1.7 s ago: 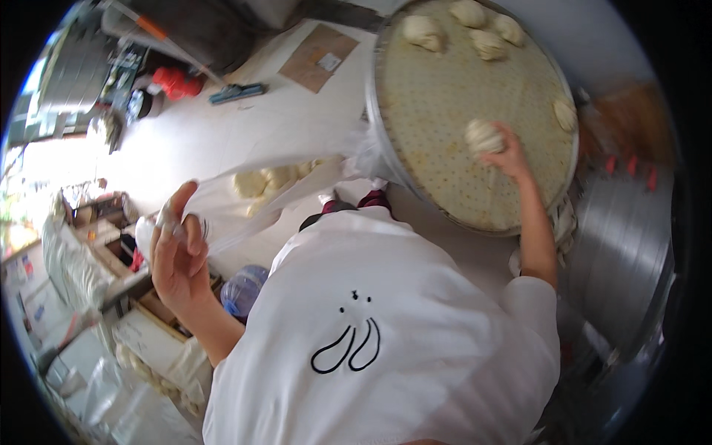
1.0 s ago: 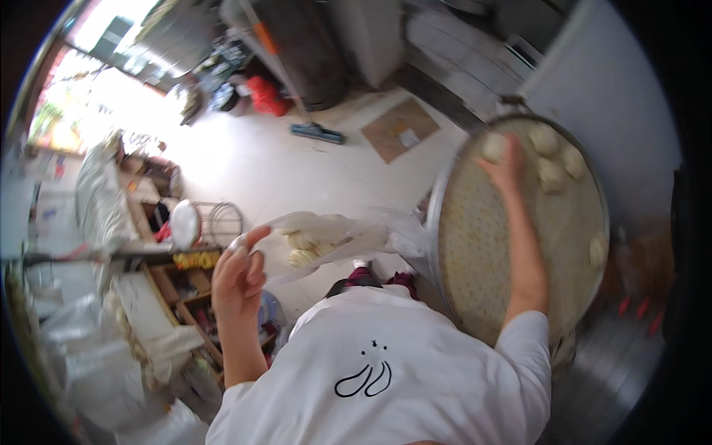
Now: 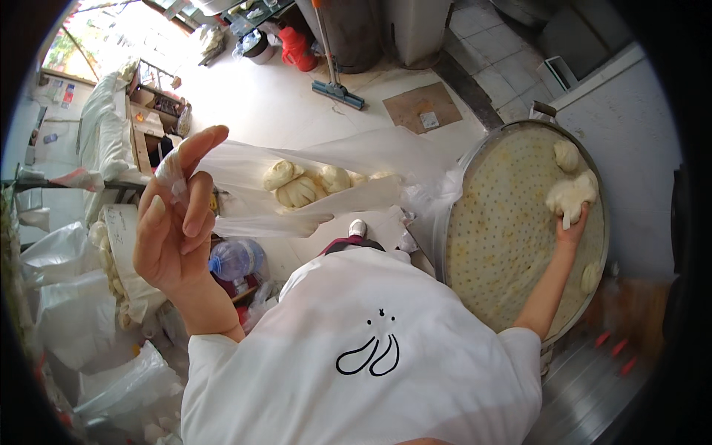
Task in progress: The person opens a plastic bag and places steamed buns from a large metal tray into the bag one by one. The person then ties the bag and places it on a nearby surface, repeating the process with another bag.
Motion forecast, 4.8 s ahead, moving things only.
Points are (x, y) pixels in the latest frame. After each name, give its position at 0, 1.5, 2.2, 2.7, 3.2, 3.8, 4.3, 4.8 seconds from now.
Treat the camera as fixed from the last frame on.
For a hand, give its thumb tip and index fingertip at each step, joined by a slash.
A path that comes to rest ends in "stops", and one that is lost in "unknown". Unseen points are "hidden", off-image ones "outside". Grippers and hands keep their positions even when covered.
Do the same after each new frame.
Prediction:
clear plastic bag: (311, 187) (578, 293) (583, 245) (592, 258) (591, 255) (589, 279) (581, 280) (558, 302)
twisted steamed bun: (589, 185) (589, 185) (589, 185) (589, 185) (561, 191) (567, 226) (576, 251) hidden
twisted steamed bun: (590, 278) (590, 278) (583, 254) (577, 237) (543, 227) (552, 254) (566, 261) hidden
left hand: (150, 194)/(202, 134) (570, 259)/(570, 208) (593, 242)/(560, 178) (598, 251)/(575, 196) (591, 260)/(571, 206) (592, 274)/(577, 226) (574, 276)/(580, 232) (583, 288)/(584, 241)
right hand: (583, 200)/(576, 186) (581, 315)/(579, 296) (575, 193)/(594, 190) (582, 222)/(582, 228) (536, 221)/(551, 189) (543, 259)/(562, 231) (564, 258)/(576, 249) (534, 264)/(545, 241)

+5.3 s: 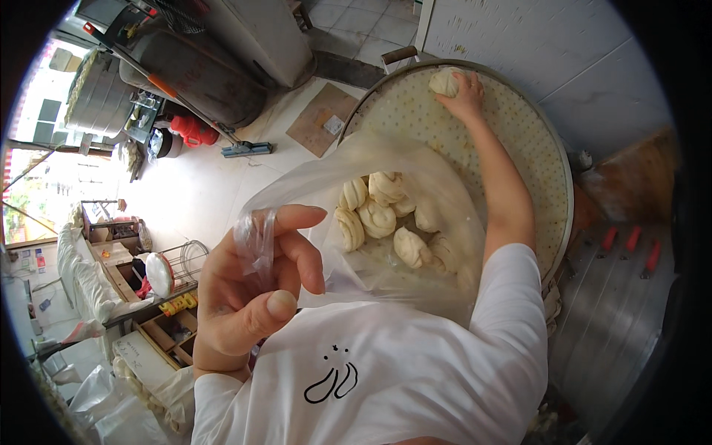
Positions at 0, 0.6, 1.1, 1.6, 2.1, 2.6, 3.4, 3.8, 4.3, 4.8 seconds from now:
clear plastic bag: (384, 228) (372, 262) (220, 233) (144, 246) (107, 222) (82, 203) (64, 168) (61, 159) (58, 152) (63, 151)
twisted steamed bun: (447, 81) (407, 232) hidden hidden hidden hidden hidden hidden hidden hidden
twisted steamed bun: hidden hidden hidden hidden hidden hidden (67, 108) (78, 95) (68, 158) hidden
left hand: (290, 313)/(307, 207) (286, 234)/(309, 128) unknown
right hand: (442, 96)/(462, 72) (450, 266)/(452, 228) (449, 287)/(442, 278) (201, 195)/(194, 192) (132, 165)/(131, 167) (95, 158)/(95, 159) (67, 114)/(67, 106) (73, 98)/(78, 90) (70, 160)/(68, 157) (78, 114)/(80, 101)

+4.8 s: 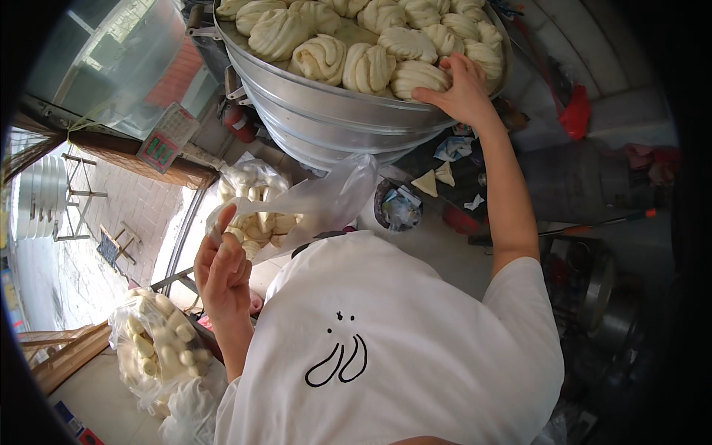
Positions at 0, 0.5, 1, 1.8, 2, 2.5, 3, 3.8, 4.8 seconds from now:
clear plastic bag: (295, 211) (326, 216) (337, 207) (315, 218) (322, 221) (310, 208) (320, 208) (325, 215) (310, 231)
twisted steamed bun: (421, 80) (483, 61) (280, 219) hidden hidden hidden hidden hidden hidden
twisted steamed bun: (320, 58) (320, 58) (320, 58) (318, 54) (389, 54) (301, 203) hidden hidden hidden
twisted steamed bun: (407, 44) (407, 44) (407, 44) (407, 44) (407, 44) (407, 44) (399, 46) (284, 226) hidden
twisted steamed bun: (278, 33) (278, 33) (278, 33) (278, 33) (278, 33) (278, 33) (278, 33) (278, 33) (337, 13)
left hand: (221, 245)/(229, 209) (246, 241)/(250, 206) (250, 261)/(259, 202) (259, 246)/(263, 207) (258, 249)/(262, 208) (191, 280)/(213, 196) (234, 242)/(241, 187) (229, 271)/(245, 198) (258, 262)/(261, 219)
right hand: (418, 96)/(441, 64) (498, 61)/(489, 50) (299, 220)/(301, 204) (330, 70)/(329, 25) (399, 28)/outside (311, 199)/(301, 185) (403, 70)/(417, 34) (305, 228)/(289, 195) (338, 25)/(351, 4)

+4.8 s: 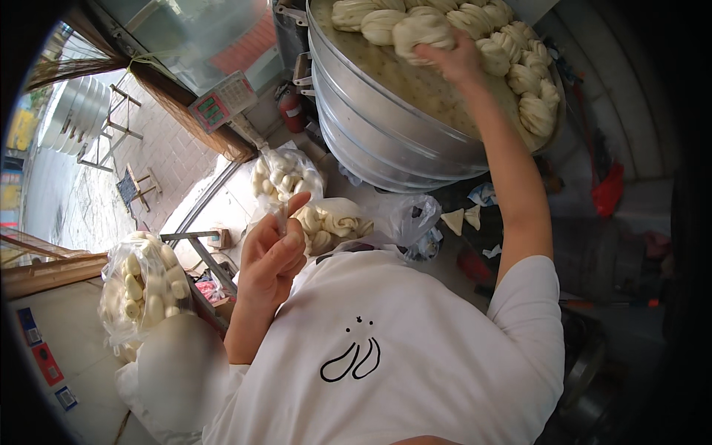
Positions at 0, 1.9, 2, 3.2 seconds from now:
clear plastic bag: (350, 222) (334, 208) (337, 211) (497, 223)
left hand: (295, 235)/(305, 199) (240, 227)/(264, 183) (238, 229)/(264, 184) (469, 218)/(464, 204)
right hand: (420, 47)/(435, 32) (372, 213)/(378, 176) (384, 212)/(392, 176) (536, 220)/(538, 213)

